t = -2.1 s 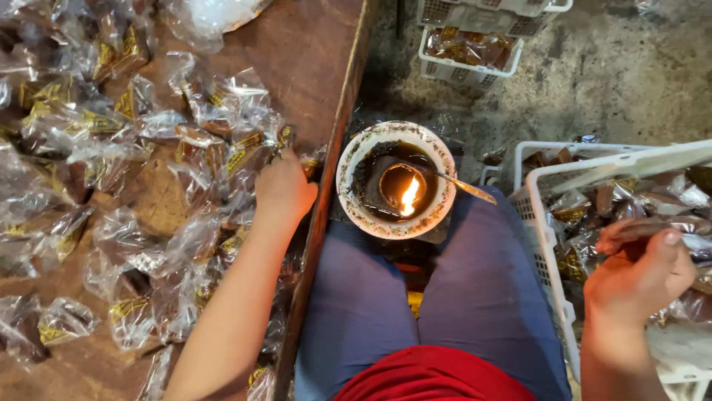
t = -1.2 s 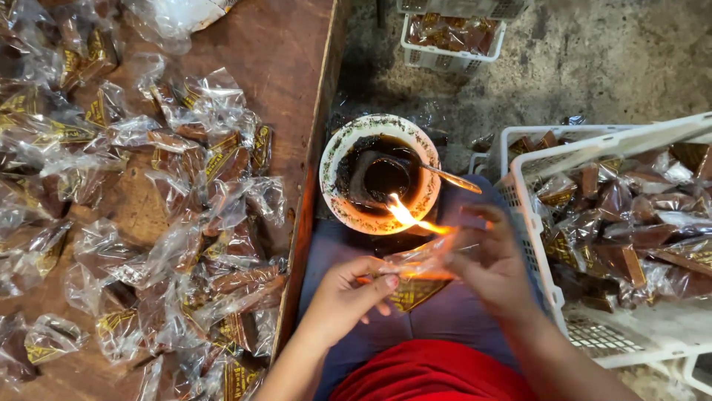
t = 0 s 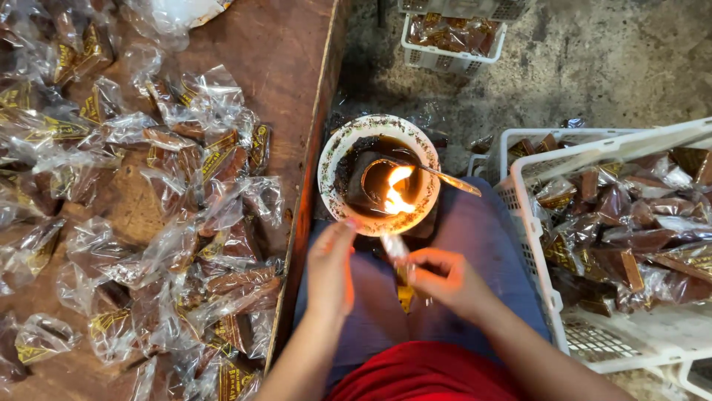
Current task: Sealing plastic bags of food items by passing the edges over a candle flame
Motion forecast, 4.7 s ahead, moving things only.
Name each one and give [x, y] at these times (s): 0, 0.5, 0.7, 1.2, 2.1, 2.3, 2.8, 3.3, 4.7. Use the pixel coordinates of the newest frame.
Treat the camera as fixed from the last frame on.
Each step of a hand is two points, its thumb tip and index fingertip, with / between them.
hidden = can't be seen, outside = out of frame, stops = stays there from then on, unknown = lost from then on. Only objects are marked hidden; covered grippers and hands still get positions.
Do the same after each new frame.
wrapped brown triangular snack: [239, 280] [239, 280] [239, 280] [239, 277] [374, 284] [397, 295] [395, 263] [397, 264] hidden
wrapped brown triangular snack: [254, 297] [254, 297] [254, 297] [254, 297] [254, 297] [254, 297] [254, 297] [254, 297] [352, 309]
left hand: [352, 222]/[358, 219] [405, 287]/[400, 248] [379, 275]/[385, 228] [240, 316]/[238, 306] [372, 308]/[357, 254] [377, 304]/[375, 289] [408, 293]/[378, 239] [423, 292]/[413, 262] [332, 303]/[341, 280]
right hand: [410, 279]/[408, 269] [415, 256]/[407, 253] [407, 265]/[412, 246] [598, 198]/[523, 227] [400, 291]/[391, 272] [437, 255]/[428, 228] [408, 270]/[416, 283] [392, 261]/[394, 266] [388, 337]/[384, 253]

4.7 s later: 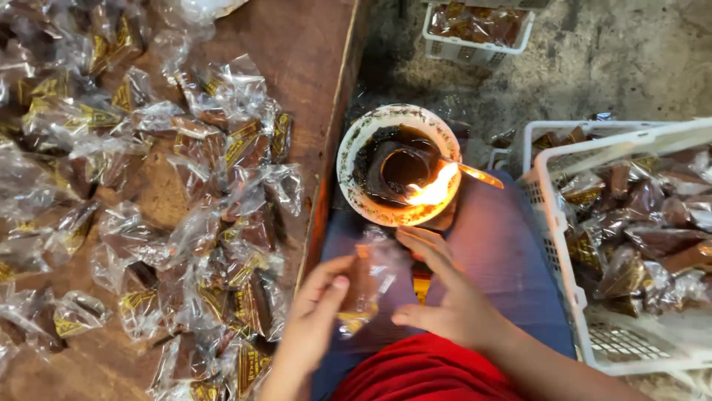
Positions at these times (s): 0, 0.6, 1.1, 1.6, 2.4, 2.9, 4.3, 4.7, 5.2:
wrapped brown triangular snack: [363, 287] [408, 269] [409, 251] [438, 231] [421, 259] [436, 276] hidden hidden hidden
wrapped brown triangular snack: [254, 231] [254, 231] [254, 231] [254, 231] [254, 231] [254, 231] [402, 275] [421, 252] [405, 263]
left hand: [343, 284]/[353, 262] [383, 252]/[381, 258] [399, 258]/[401, 243] [398, 252]/[396, 235] [396, 254]/[412, 227] [412, 284]/[428, 242] [391, 256]/[397, 257] [433, 301]/[411, 228] [388, 240]/[394, 251]
right hand: [397, 319]/[396, 235] [451, 246]/[442, 246] [409, 285]/[420, 246] [429, 231]/[435, 223] [418, 264]/[429, 274] [434, 294]/[426, 255] [407, 310]/[419, 222] [438, 248]/[432, 211] [422, 290]/[416, 259]

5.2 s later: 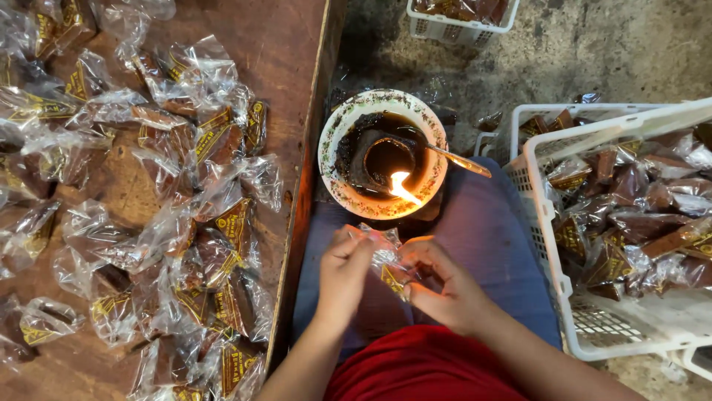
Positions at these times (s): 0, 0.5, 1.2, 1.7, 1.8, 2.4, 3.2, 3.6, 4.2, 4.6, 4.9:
wrapped brown triangular snack: [392, 265] [413, 233] [453, 233] hidden hidden hidden hidden hidden hidden hidden hidden
wrapped brown triangular snack: [258, 178] [258, 178] [258, 178] [258, 183] [275, 188] [399, 264] [387, 263] [415, 241] [396, 252] [421, 268] hidden
left hand: [374, 243]/[380, 255] [380, 251]/[375, 223] [369, 242]/[381, 225] [261, 205]/[260, 210] [281, 214]/[280, 218] [361, 258]/[362, 262] [398, 267]/[406, 252] [350, 237]/[363, 222] [412, 279]/[397, 223] [393, 288]/[411, 230] [236, 187]/[201, 173]
right hand: [409, 293]/[403, 263] [420, 238]/[412, 222] [491, 230]/[492, 252] [529, 250]/[533, 227] [488, 257]/[495, 218] [483, 209]/[498, 194] [461, 246]/[462, 241] [420, 255]/[412, 237] [409, 288]/[403, 281] [433, 287]/[418, 247] [618, 195]/[516, 223]

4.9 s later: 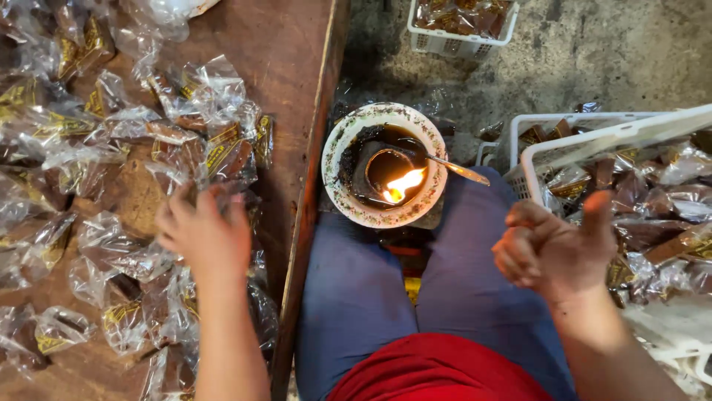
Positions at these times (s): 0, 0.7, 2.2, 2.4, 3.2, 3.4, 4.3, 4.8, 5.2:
wrapped brown triangular snack: [228, 153] [418, 266] [383, 260] [377, 263] hidden hidden hidden hidden hidden
wrapped brown triangular snack: [223, 211] [223, 211] [223, 211] [223, 211] [295, 245] [376, 266] [400, 248] [392, 262] hidden
wrapped brown triangular snack: [241, 237] [241, 237] [241, 237] [241, 237] [241, 237] [241, 237] [241, 237] [241, 237] [243, 219]
left hand: [244, 197]/[211, 185] [402, 295]/[370, 216] [363, 260]/[378, 253] [363, 237]/[370, 236] [290, 244]/[276, 256] [391, 298]/[358, 268] [387, 266]/[388, 246] [380, 248]/[384, 240] [260, 238]/[235, 212]
right hand: [607, 200]/[509, 228] [420, 293]/[430, 253] [403, 234]/[396, 235] [380, 266]/[397, 262] [404, 318]/[394, 272] [383, 288]/[389, 270] [414, 224]/[411, 232] [404, 244]/[401, 243] [598, 203]/[508, 217]

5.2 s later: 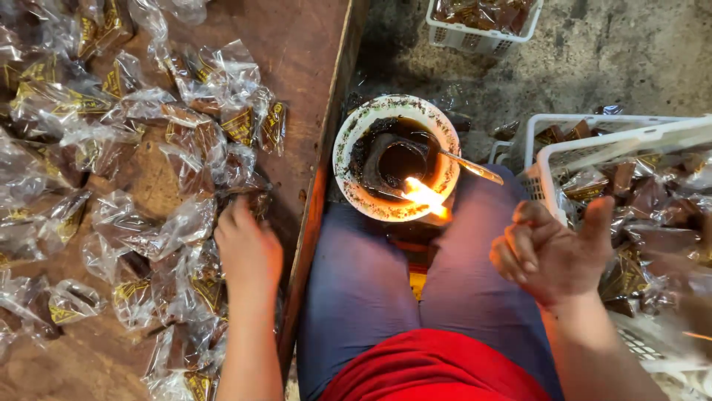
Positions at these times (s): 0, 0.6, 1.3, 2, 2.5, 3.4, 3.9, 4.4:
wrapped brown triangular snack: [249, 206] [384, 266] [409, 260] [409, 260] [653, 258] hidden hidden hidden
wrapped brown triangular snack: [239, 167] [239, 167] [239, 167] [239, 167] [239, 167] [273, 204] [409, 263] [403, 276]
left hand: [267, 227]/[242, 199] [383, 261]/[375, 254] [415, 279]/[415, 277] [400, 278]/[401, 221] [303, 213]/[312, 187] [302, 223]/[274, 200] [384, 260]/[388, 251] [370, 235]/[367, 205]
right hand: [615, 204]/[519, 215] [404, 281]/[412, 246] [404, 277]/[413, 235] [406, 243]/[428, 245] [653, 236]/[604, 234] [461, 237]/[432, 245] [447, 254]/[482, 193] [443, 279]/[437, 282]

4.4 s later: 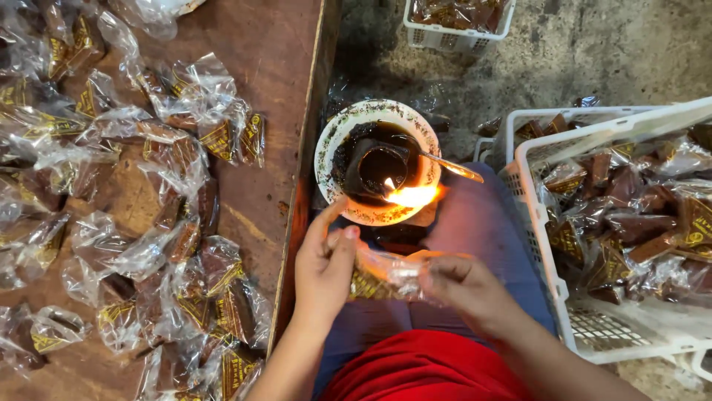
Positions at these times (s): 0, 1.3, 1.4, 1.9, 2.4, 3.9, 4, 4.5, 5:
wrapped brown triangular snack: [384, 278] [402, 251] [391, 261] [427, 257] hidden hidden hidden hidden hidden
wrapped brown triangular snack: [253, 138] [253, 138] [253, 138] [253, 138] [279, 136] [383, 253] [387, 237] [405, 252] [456, 230]
left hand: [353, 239]/[349, 209] [419, 286]/[401, 249] [408, 283]/[398, 237] [368, 252]/[364, 199] [302, 169]/[283, 164] [398, 272]/[386, 258] [397, 258]/[392, 257] [418, 281]/[409, 260] [351, 244]/[347, 216]
right hand: [427, 280]/[422, 283] [401, 264]/[400, 248] [405, 264]/[405, 260] [451, 262]/[433, 241] [480, 228]/[440, 263] [464, 225]/[461, 223] [464, 223]/[460, 220] [407, 240]/[404, 244] [490, 222]/[491, 234]

